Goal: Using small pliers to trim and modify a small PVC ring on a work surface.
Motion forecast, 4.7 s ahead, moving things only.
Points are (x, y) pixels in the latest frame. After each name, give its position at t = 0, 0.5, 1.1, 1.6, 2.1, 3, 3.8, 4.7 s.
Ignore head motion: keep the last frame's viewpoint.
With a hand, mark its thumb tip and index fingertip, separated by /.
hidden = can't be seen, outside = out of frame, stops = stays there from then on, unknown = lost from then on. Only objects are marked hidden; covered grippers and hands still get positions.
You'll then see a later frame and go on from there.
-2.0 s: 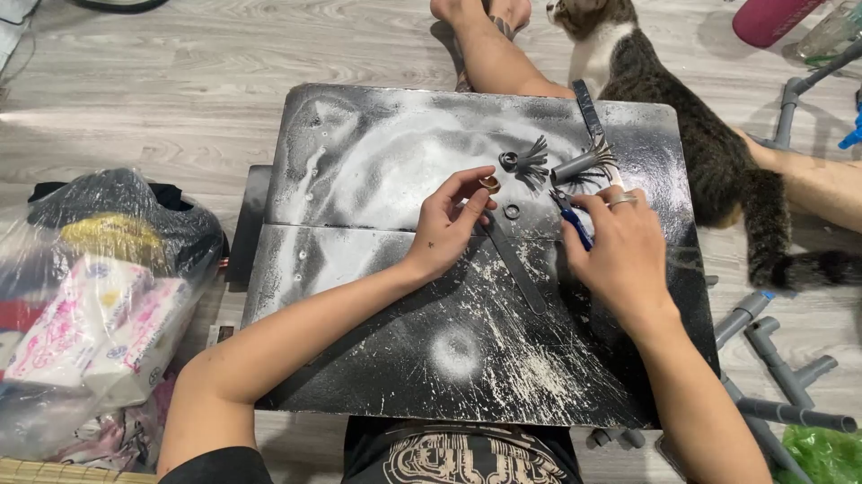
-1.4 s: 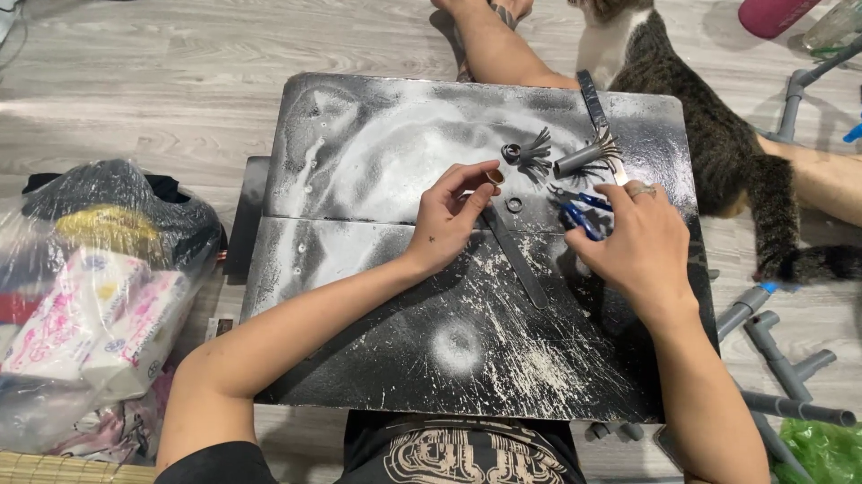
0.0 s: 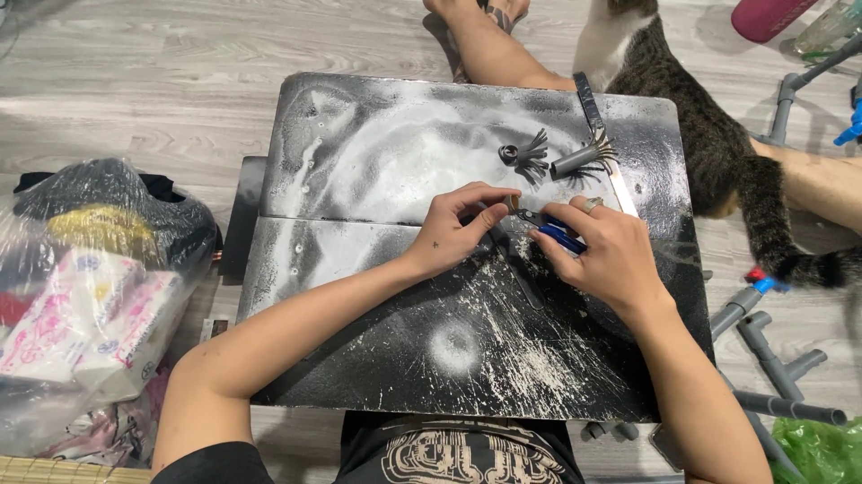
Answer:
left hand: (506, 204)/(517, 190) (502, 200)/(513, 188) (504, 196)/(509, 180) (500, 191)/(509, 172) (497, 194)/(510, 178) (506, 200)/(511, 180) (505, 198)/(505, 189) (506, 199)/(499, 198)
right hand: (539, 233)/(545, 215) (536, 231)/(541, 219) (538, 219)/(551, 203) (533, 223)/(550, 202) (537, 222)/(551, 204) (534, 224)/(545, 206) (532, 219)/(532, 221) (533, 215)/(551, 202)

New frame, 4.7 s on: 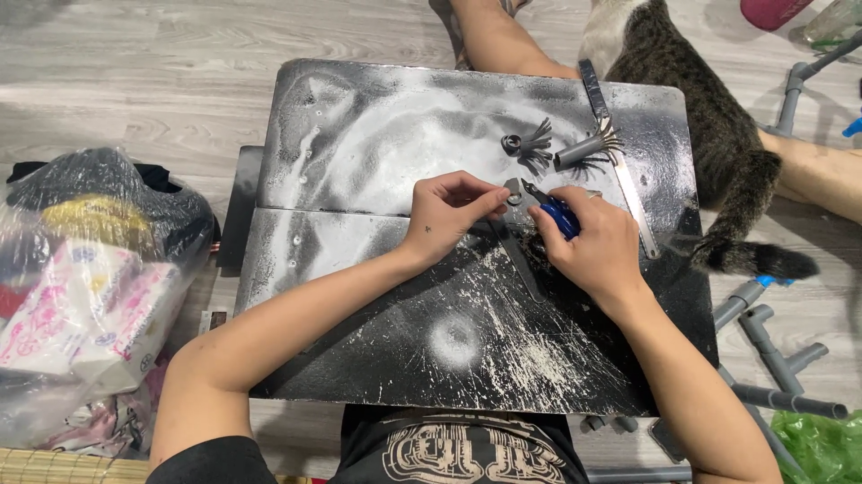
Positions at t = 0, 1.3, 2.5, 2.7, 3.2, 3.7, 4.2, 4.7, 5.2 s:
right hand: (535, 209)/(553, 195) (530, 217)/(536, 206) (534, 216)/(539, 210) (538, 214)/(540, 209) (535, 216)/(542, 205) (536, 216)/(539, 209) (535, 216)/(539, 206) (535, 215)/(534, 212) (534, 213)/(535, 211)

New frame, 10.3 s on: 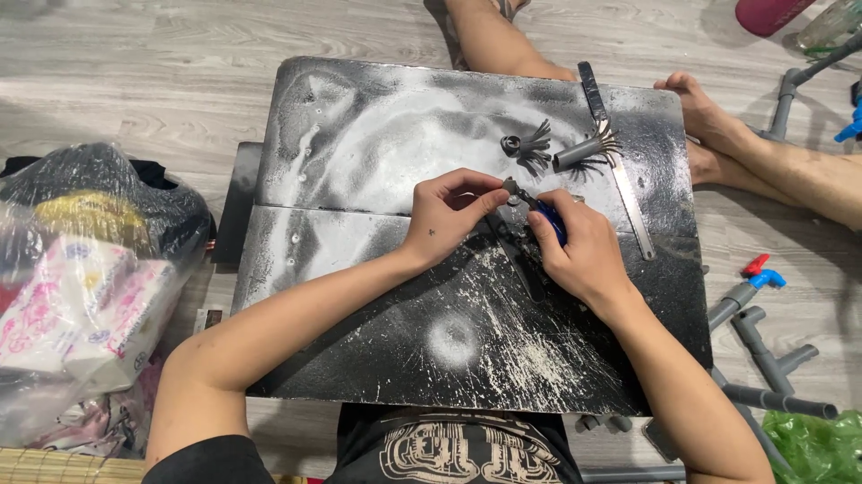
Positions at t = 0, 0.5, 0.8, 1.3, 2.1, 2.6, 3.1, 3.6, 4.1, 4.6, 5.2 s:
right hand: (531, 212)/(535, 208) (533, 212)/(534, 208) (533, 212)/(535, 207) (533, 211)/(534, 208) (536, 213)/(533, 215) (538, 212)/(534, 228) (538, 208)/(539, 216) (537, 211)/(542, 213) stops

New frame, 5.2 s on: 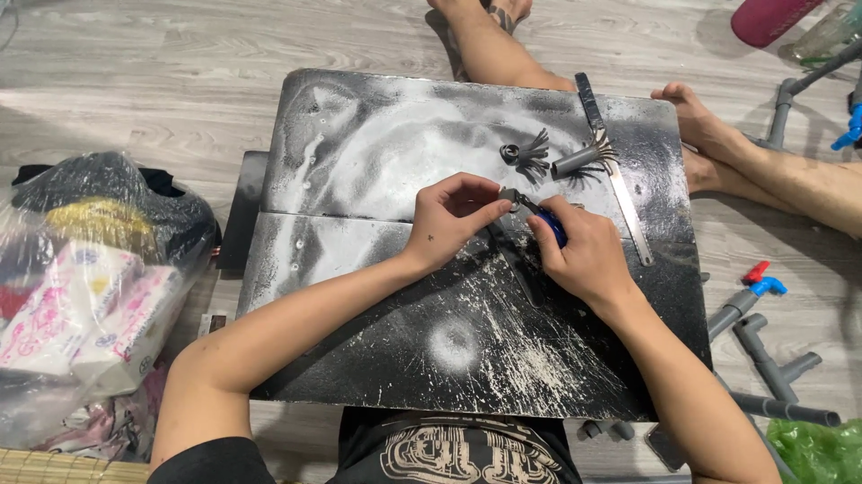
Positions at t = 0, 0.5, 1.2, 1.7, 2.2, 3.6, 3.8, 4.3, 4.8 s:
right hand: (530, 218)/(539, 215) (530, 218)/(541, 218) (538, 214)/(555, 202) (534, 215)/(542, 205) (533, 217)/(539, 214) (538, 216)/(538, 225) (537, 218)/(537, 228) (541, 213)/(542, 220) (536, 215)/(539, 220)

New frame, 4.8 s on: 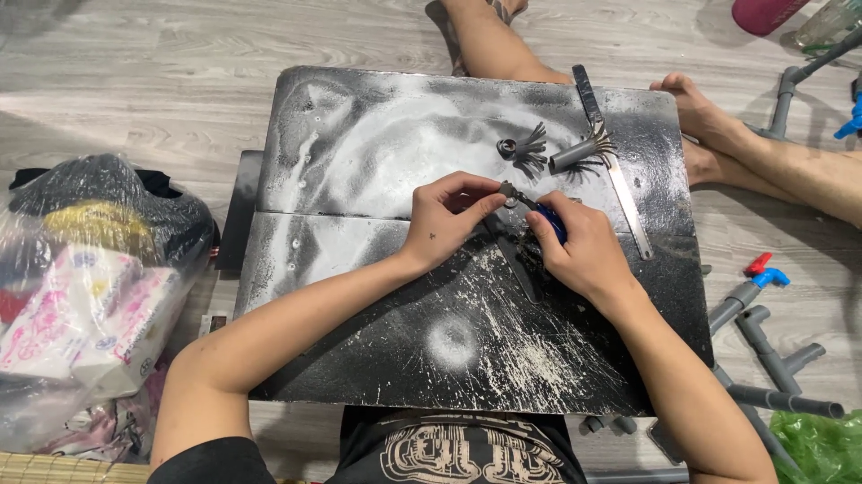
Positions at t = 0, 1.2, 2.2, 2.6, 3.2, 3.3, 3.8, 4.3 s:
right hand: (533, 211)/(536, 216) (532, 211)/(536, 214) (535, 208)/(539, 216) (530, 212)/(538, 211) (532, 210)/(542, 207) (531, 213)/(542, 207) (538, 209)/(555, 203) (531, 219)/(542, 202)

